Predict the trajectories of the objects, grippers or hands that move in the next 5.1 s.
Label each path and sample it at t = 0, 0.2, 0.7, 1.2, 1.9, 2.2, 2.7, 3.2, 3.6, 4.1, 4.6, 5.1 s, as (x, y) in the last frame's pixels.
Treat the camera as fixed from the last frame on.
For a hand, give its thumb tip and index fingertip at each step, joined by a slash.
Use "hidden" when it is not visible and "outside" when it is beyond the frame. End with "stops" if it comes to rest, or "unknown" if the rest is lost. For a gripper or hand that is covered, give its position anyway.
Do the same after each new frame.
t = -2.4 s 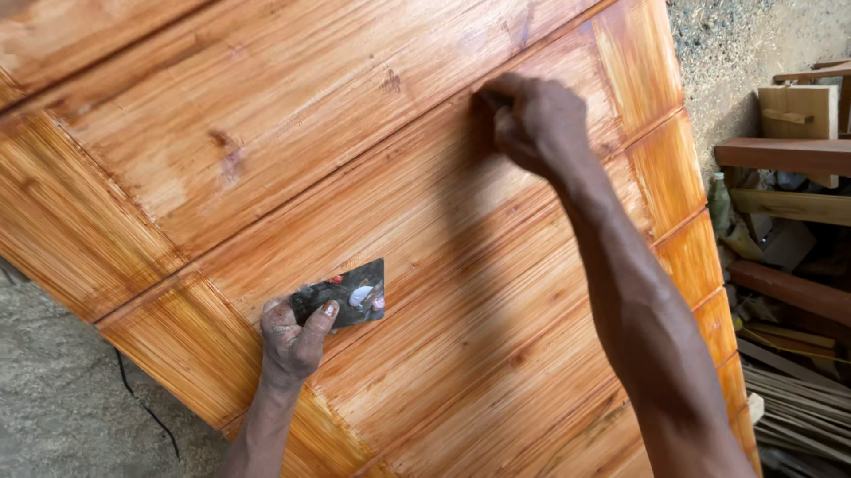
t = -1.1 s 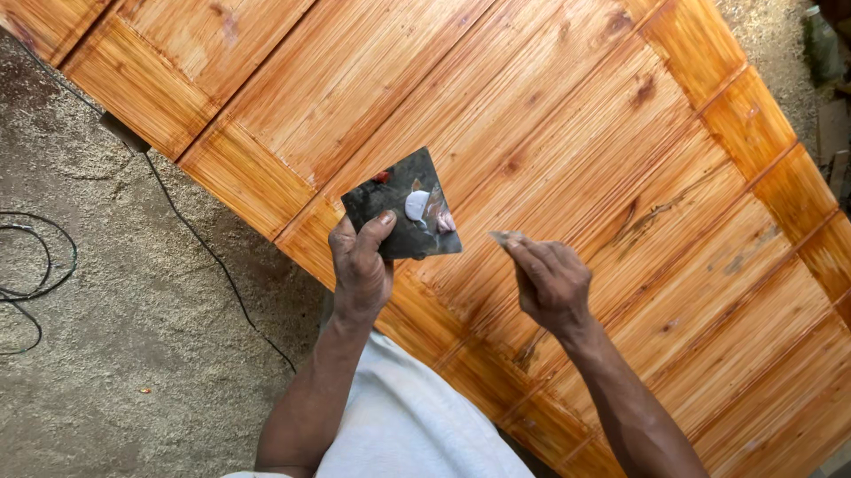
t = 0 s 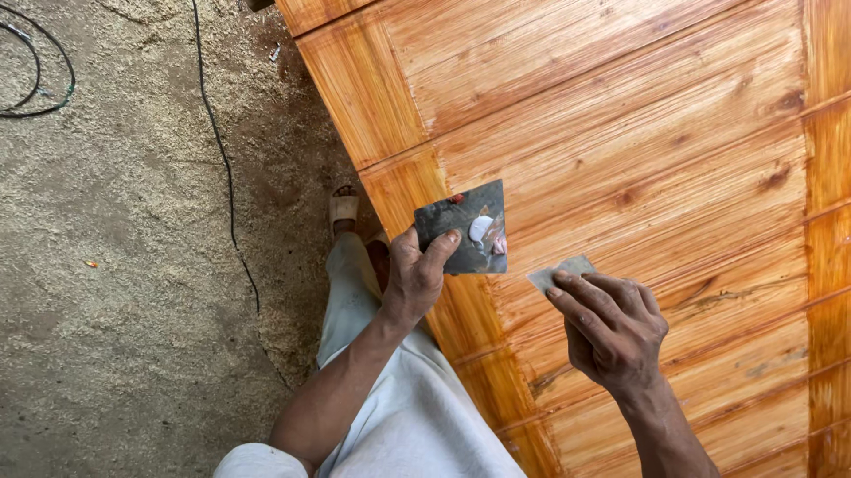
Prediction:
dark metal plate with putty blobs: (464, 231) (442, 221) (398, 179) (385, 133) (371, 98) (371, 96) (372, 106) (370, 96) (380, 101) (375, 130) (578, 236) (697, 270)
small silver metal scraper: (562, 275) (538, 264) (488, 215) (464, 152) (500, 5) (515, 4) outside outside (506, 10) (489, 169) (628, 306) (760, 313)
left hand: (449, 240)/(456, 243) (429, 228)/(430, 226) (391, 185)/(388, 179) (372, 141)/(385, 146) (356, 108)/(363, 114) (361, 105)/(367, 106) (364, 116)/(368, 118) (361, 101)/(368, 87) (364, 107)/(369, 104) (357, 136)/(367, 108) (564, 239)/(568, 214) (685, 287)/(686, 285)
right hand: (564, 301)/(553, 290) (541, 290)/(526, 277) (488, 240)/(464, 223) (459, 195)/(426, 170) (529, 12)/(506, 14) (531, 19)/(504, 17) (554, 11)/(530, 10) outside (514, 19)/(504, 7) (487, 185)/(494, 160) (628, 328)/(627, 308) (736, 338)/(724, 326)

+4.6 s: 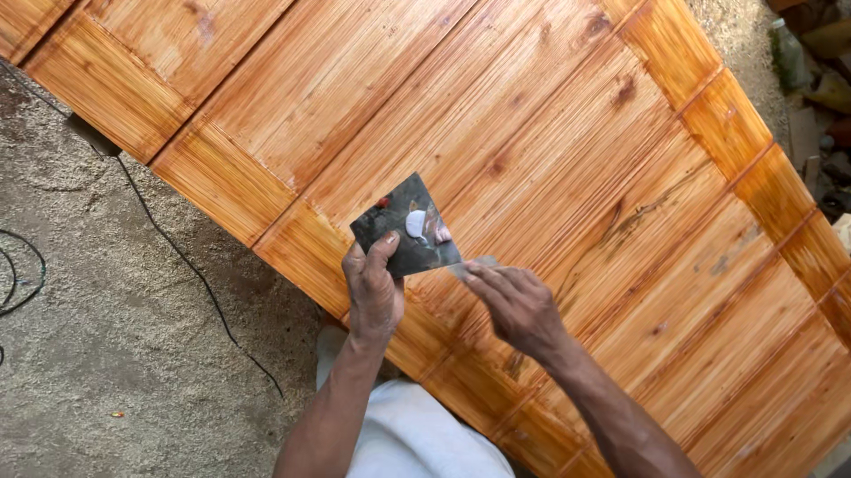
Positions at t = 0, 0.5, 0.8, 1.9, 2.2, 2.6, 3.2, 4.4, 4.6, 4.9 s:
dark metal plate with putty blobs: (406, 228) (494, 218) (495, 218) (404, 213) (402, 221) (396, 220) (379, 230) (392, 224) stops
small silver metal scraper: (476, 268) (575, 229) (561, 226) (555, 33) outside (594, 28) (598, 22) (576, 1) (580, 2) (561, 5)
left hand: (391, 237)/(391, 213) (491, 236)/(492, 234) (487, 230)/(493, 224) (395, 221)/(399, 207) (399, 223)/(399, 222) (391, 225)/(389, 218) (376, 238)/(383, 235) (386, 234)/(380, 222) stops
right hand: (488, 286)/(472, 271) (571, 258)/(549, 253) (562, 255)/(536, 245) (565, 43)/(554, 49) (627, 6)/(615, 8) (607, 31)/(594, 36) (610, 48)/(589, 49) (588, 17)/(575, 16) (587, 24)/(570, 24) (582, 12)/(565, 15)

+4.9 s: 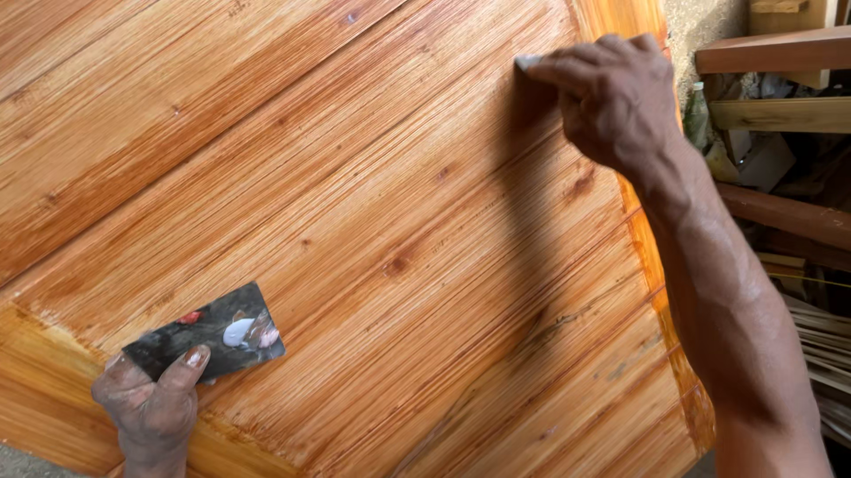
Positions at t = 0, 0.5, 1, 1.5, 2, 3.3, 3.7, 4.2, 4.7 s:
dark metal plate with putty blobs: (207, 336) (216, 340) (214, 337) (247, 268) (306, 290) (297, 281) (290, 285) (291, 285) (287, 278)
small silver metal scraper: (537, 64) (551, 113) (539, 135) (449, 199) (442, 329) (476, 80) (489, 54) (529, 1) (544, 20)
left hand: (190, 359)/(191, 338) (203, 353)/(202, 340) (205, 359)/(215, 347) (218, 297)/(238, 271) (284, 320)/(304, 292) (283, 294)/(290, 274) (279, 298)/(283, 287) (283, 290)/(285, 278) (277, 295)/(273, 284)
right hand: (562, 86)/(539, 80) (559, 142)/(535, 136) (550, 185)/(520, 164) (463, 224)/(460, 195) (453, 362)/(405, 358) (487, 95)/(458, 96) (502, 66)/(471, 70) (540, 35)/(517, 35) (564, 20)/(538, 22)

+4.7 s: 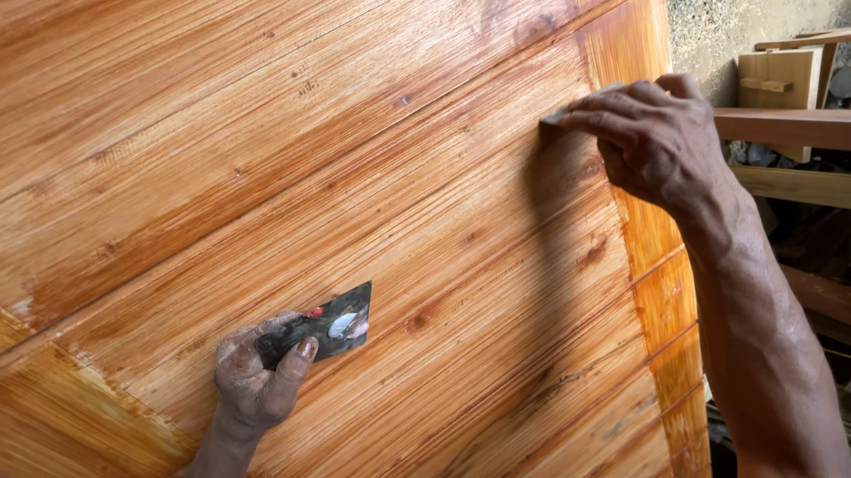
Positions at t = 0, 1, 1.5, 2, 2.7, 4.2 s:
dark metal plate with putty blobs: (318, 329) outside outside outside outside outside
small silver metal scraper: (574, 108) outside outside outside outside (424, 360)
left hand: (307, 346)/(304, 334) outside outside outside outside outside
right hand: (594, 110)/(569, 108) outside outside outside outside (451, 369)/(432, 367)

